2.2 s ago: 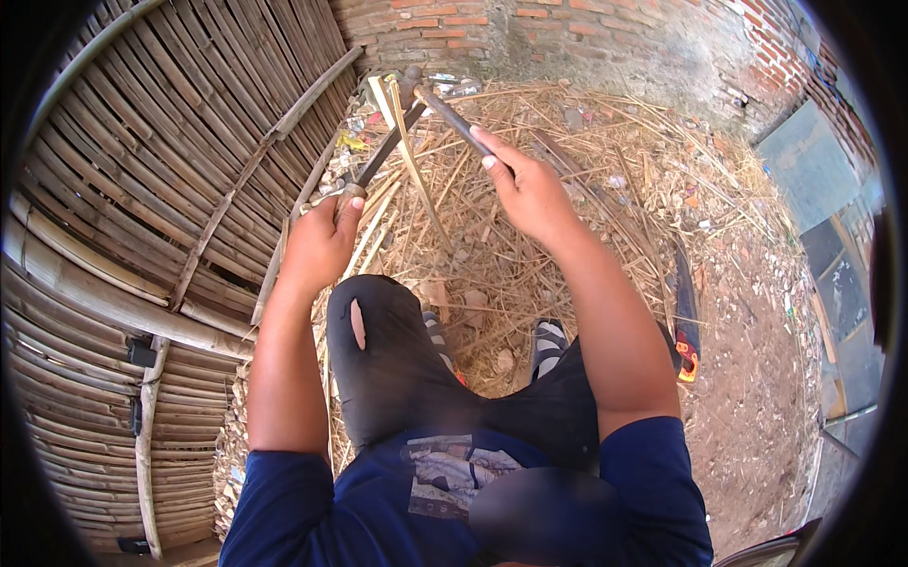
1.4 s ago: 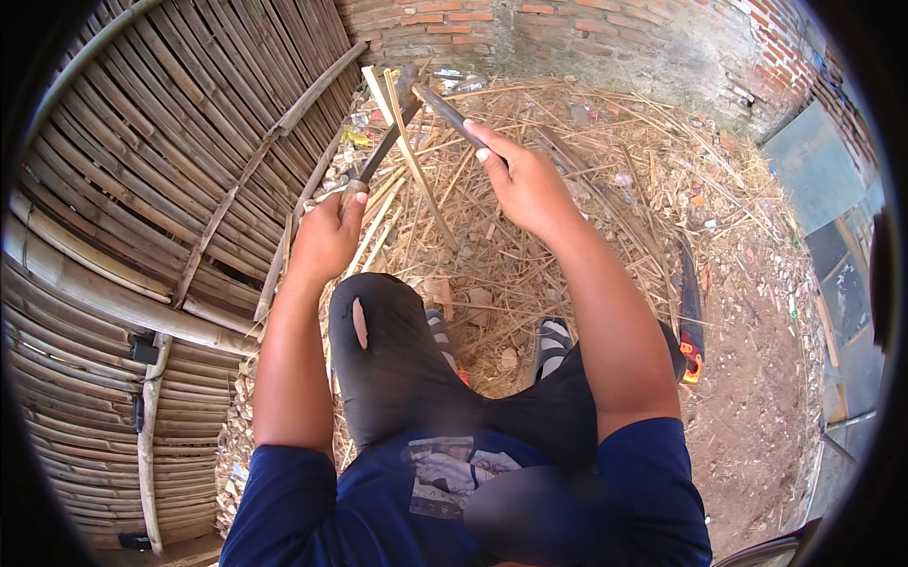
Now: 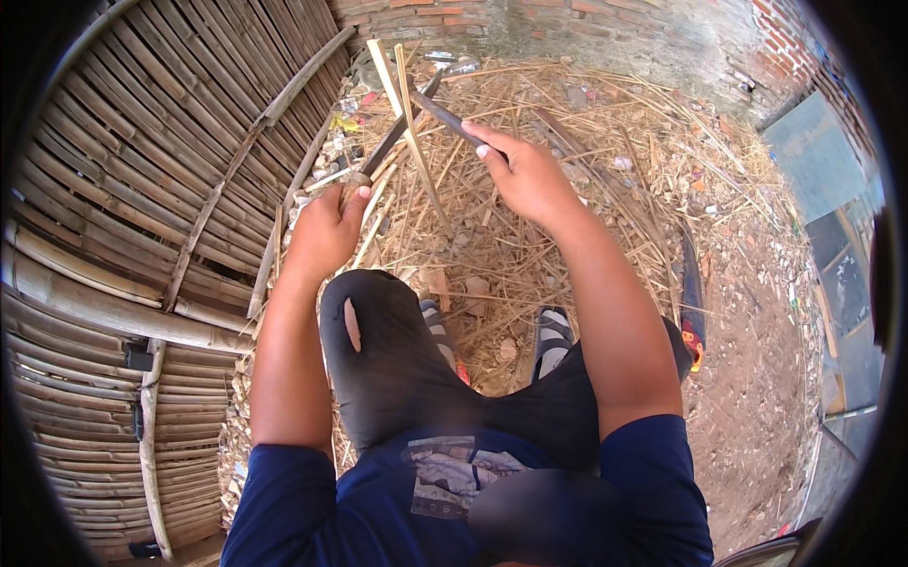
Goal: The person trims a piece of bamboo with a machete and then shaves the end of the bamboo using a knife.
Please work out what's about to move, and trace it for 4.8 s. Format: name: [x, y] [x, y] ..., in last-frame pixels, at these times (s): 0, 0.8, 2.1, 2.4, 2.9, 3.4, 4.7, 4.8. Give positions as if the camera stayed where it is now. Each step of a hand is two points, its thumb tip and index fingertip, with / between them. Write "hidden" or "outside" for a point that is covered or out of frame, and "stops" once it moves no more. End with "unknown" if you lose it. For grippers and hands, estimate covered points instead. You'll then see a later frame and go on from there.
machete with wooden handle: [383, 149] [417, 124] [410, 129] [407, 128] [408, 129] [402, 131] [392, 135] [394, 136]
hammer with dark handle: [444, 116] [533, 76] [508, 111] [534, 60] [519, 66] [512, 80] [519, 74] [543, 58]
long split bamboo strip: [411, 139] [443, 124] [437, 122] [436, 122] [440, 123] [433, 125] [423, 129] [424, 132]
left hand: [365, 190]/[348, 209] [389, 176]/[372, 166] [379, 178]/[362, 158] [370, 177]/[364, 155] [372, 173]/[364, 158] [367, 175]/[361, 163] stops
right hand: [481, 155]/[467, 132] [561, 131]/[563, 99] [551, 152]/[542, 127] [553, 129]/[549, 95] [548, 129]/[548, 92] [538, 130]/[539, 94] [534, 121]/[535, 87] [546, 118]/[550, 82]

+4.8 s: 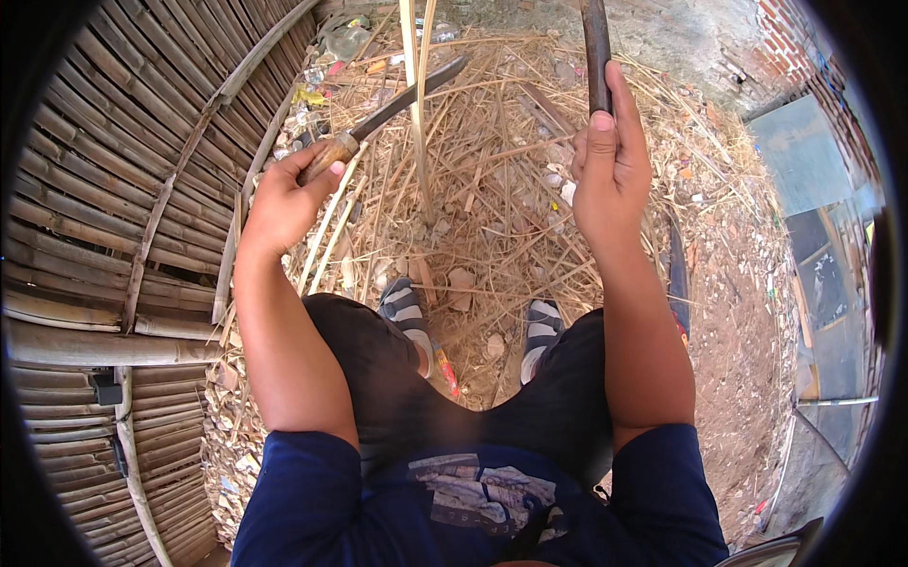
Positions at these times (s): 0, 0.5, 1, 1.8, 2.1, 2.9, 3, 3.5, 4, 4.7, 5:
machete with wooden handle: [380, 118] [383, 126] [374, 124] [386, 133] [391, 131] [383, 136] [381, 140] [382, 141] [383, 148] [388, 154] [385, 154]
hammer with dark handle: [596, 43] [490, 82] [465, 98] [474, 105] [506, 86] [483, 105] [492, 97] [466, 115] [470, 116] [465, 132] [470, 112]
left hand: [344, 167]/[334, 152] [350, 170]/[338, 155] [342, 169]/[331, 157] [356, 175]/[345, 162] [361, 173]/[352, 161] [350, 179]/[342, 171] [349, 181]/[342, 172] [349, 183]/[337, 166] [355, 185]/[343, 169] [362, 188]/[352, 179] [356, 191]/[348, 183]
right hand: [592, 118]/[598, 72] [528, 135]/[520, 93] [499, 151]/[493, 116] [505, 145]/[499, 111] [522, 142]/[513, 106] [508, 147]/[503, 118] [520, 135]/[515, 105] [492, 160]/[482, 135] [503, 157]/[497, 123] [485, 171]/[481, 139] [495, 144]/[491, 109]

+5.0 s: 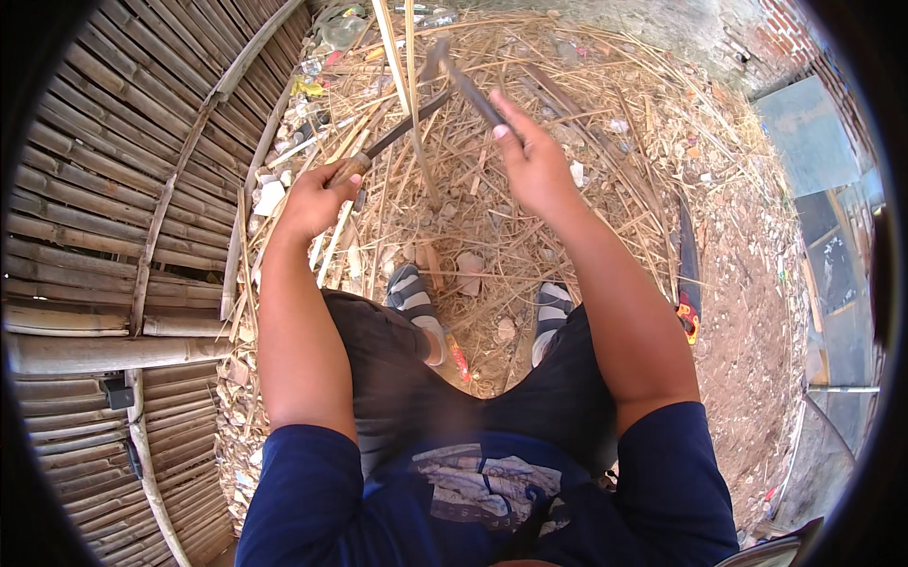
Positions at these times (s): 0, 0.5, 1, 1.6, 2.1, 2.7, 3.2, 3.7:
machete with wooden handle: [387, 140] [385, 140] [391, 142] [397, 144] [398, 145] [403, 151] stops
hammer with dark handle: [472, 94] [453, 115] [462, 118] [465, 122] [526, 55] [494, 82] [475, 119] [472, 137]
long split bamboo strip: [410, 98] [407, 95] [413, 100] [421, 104] [421, 107] [428, 113] [422, 107] [420, 107]
left hand: [359, 179]/[351, 171] [361, 176]/[353, 169] [369, 176]/[359, 169] [376, 178]/[367, 168] [379, 178]/[365, 168] [382, 169]/[370, 192] [380, 167]/[367, 193] [387, 168]/[370, 196]
right hand: [499, 126]/[494, 90] [481, 160]/[473, 132] [488, 158]/[480, 129] [489, 159]/[483, 129] [533, 104]/[540, 66] [512, 120]/[517, 88] [494, 147]/[497, 118] [489, 174]/[487, 145]

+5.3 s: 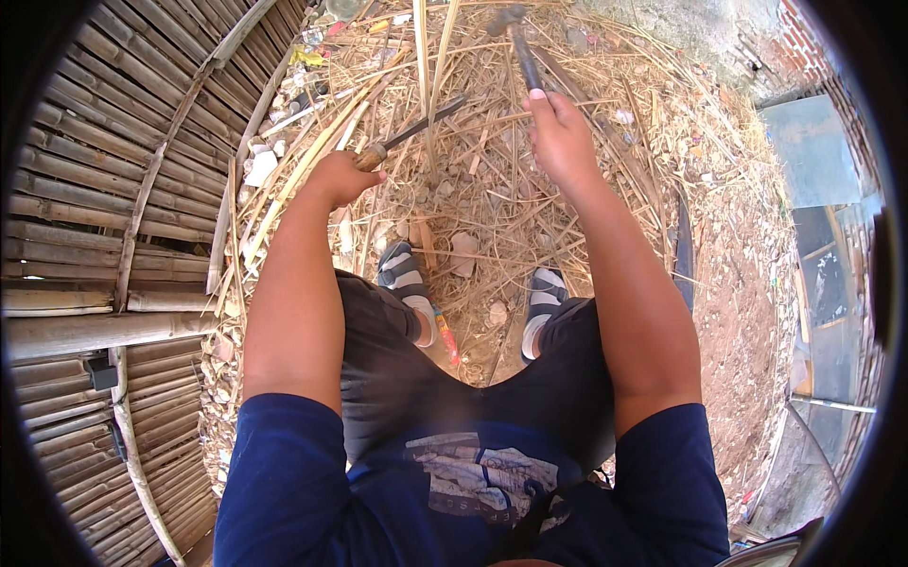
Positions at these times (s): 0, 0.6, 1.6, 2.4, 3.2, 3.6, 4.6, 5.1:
machete with wooden handle: [403, 136] [407, 128] [407, 136] [383, 134] [392, 130] [398, 133] [401, 139] [413, 145]
hammer with dark handle: [525, 60] [479, 171] [467, 103] [454, 124] [464, 182] [480, 50] [457, 109] [461, 141]
long split bamboo strip: [430, 82] [429, 74] [434, 86] [389, 78] [408, 79] [420, 86] [427, 84] [443, 90]
left hand: [382, 179]/[357, 173] [396, 170]/[364, 173] [397, 180]/[367, 178] [363, 179]/[341, 181] [375, 173]/[356, 175] [380, 175]/[360, 176] [381, 179]/[364, 179] [386, 185]/[370, 178]
right hand: [534, 95]/[527, 109] [487, 180]/[492, 196] [472, 133]/[475, 146] [467, 153]/[476, 169] [478, 186]/[490, 198] [486, 87]/[487, 106] [471, 130]/[480, 147] [469, 155]/[478, 167]

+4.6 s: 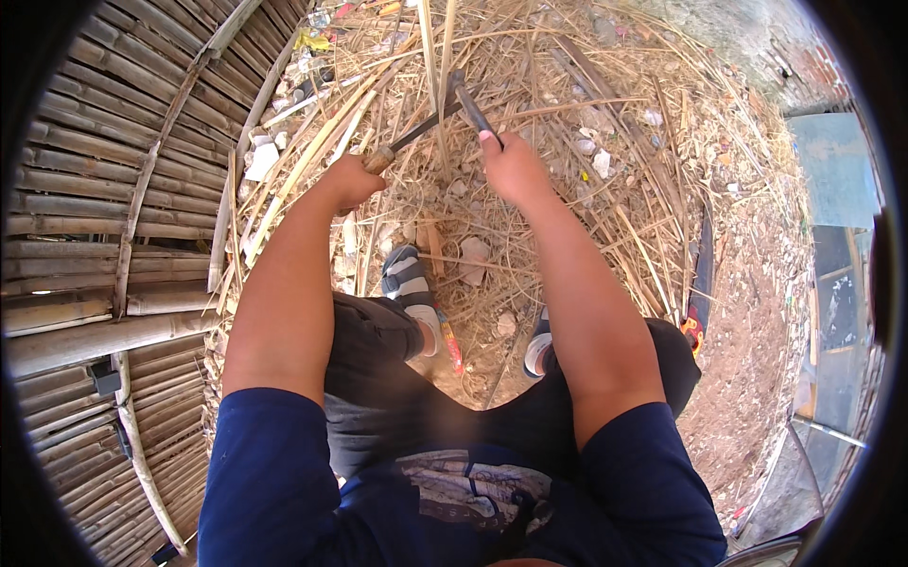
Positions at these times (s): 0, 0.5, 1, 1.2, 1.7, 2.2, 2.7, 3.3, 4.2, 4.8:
machete with wooden handle: [409, 137] [422, 144] [424, 141] [427, 145] [418, 143] [417, 145] [410, 147] [415, 151] [426, 153] [417, 154]
hammer with dark handle: [471, 108] [475, 142] [513, 67] [477, 144] [492, 93] [492, 63] [476, 137] [473, 125] [477, 133] [469, 185]
long split bamboo strip: [438, 77] [456, 83] [455, 86] [461, 87] [447, 87] [439, 89] [429, 93] [437, 89] [450, 89] [423, 92]
left hand: [385, 184]/[367, 181] [390, 189]/[374, 179] [397, 190]/[381, 184] [395, 192]/[378, 182] [392, 191]/[375, 187] [391, 192]/[371, 198] [389, 195]/[369, 192] [394, 196]/[377, 193] [412, 193]/[385, 183] [405, 195]/[380, 192]
right hand: [487, 133]/[495, 151] [483, 161]/[493, 172] [507, 110]/[506, 128] [484, 165]/[493, 179] [493, 132]/[500, 149] [496, 99]/[497, 121] [491, 158]/[499, 175] [487, 144]/[495, 165] [488, 155]/[495, 170] [483, 200]/[496, 212]

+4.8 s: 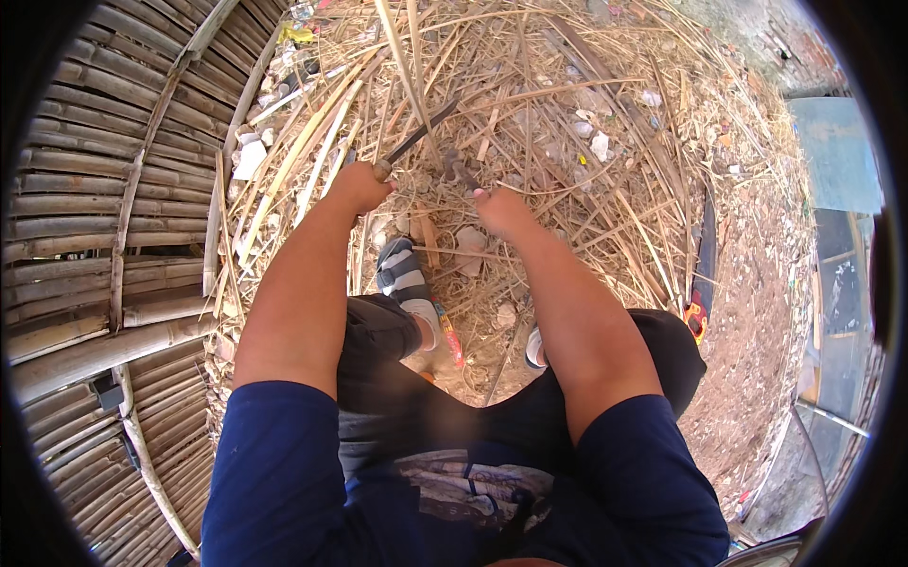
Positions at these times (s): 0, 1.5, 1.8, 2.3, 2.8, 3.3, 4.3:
machete with wooden handle: [407, 143] [424, 156] [425, 153] [423, 157] stops
hammer with dark handle: [463, 173] [481, 120] [491, 111] [493, 85] [469, 133] [462, 153] [493, 108]
long split bamboo strip: [411, 79] [455, 87] [456, 89] [448, 93] [448, 90] [430, 97] [439, 97]
left hand: [397, 186]/[371, 184] [405, 194]/[390, 184] [405, 189]/[391, 179] [405, 196]/[391, 188] [407, 200]/[394, 189] [408, 205]/[385, 205] [411, 203]/[392, 201]
right hand: [478, 188]/[492, 200] [489, 145]/[494, 162] [491, 142]/[496, 155] [493, 117]/[491, 136] [479, 156]/[484, 174] [469, 173]/[481, 188] [494, 134]/[491, 151]

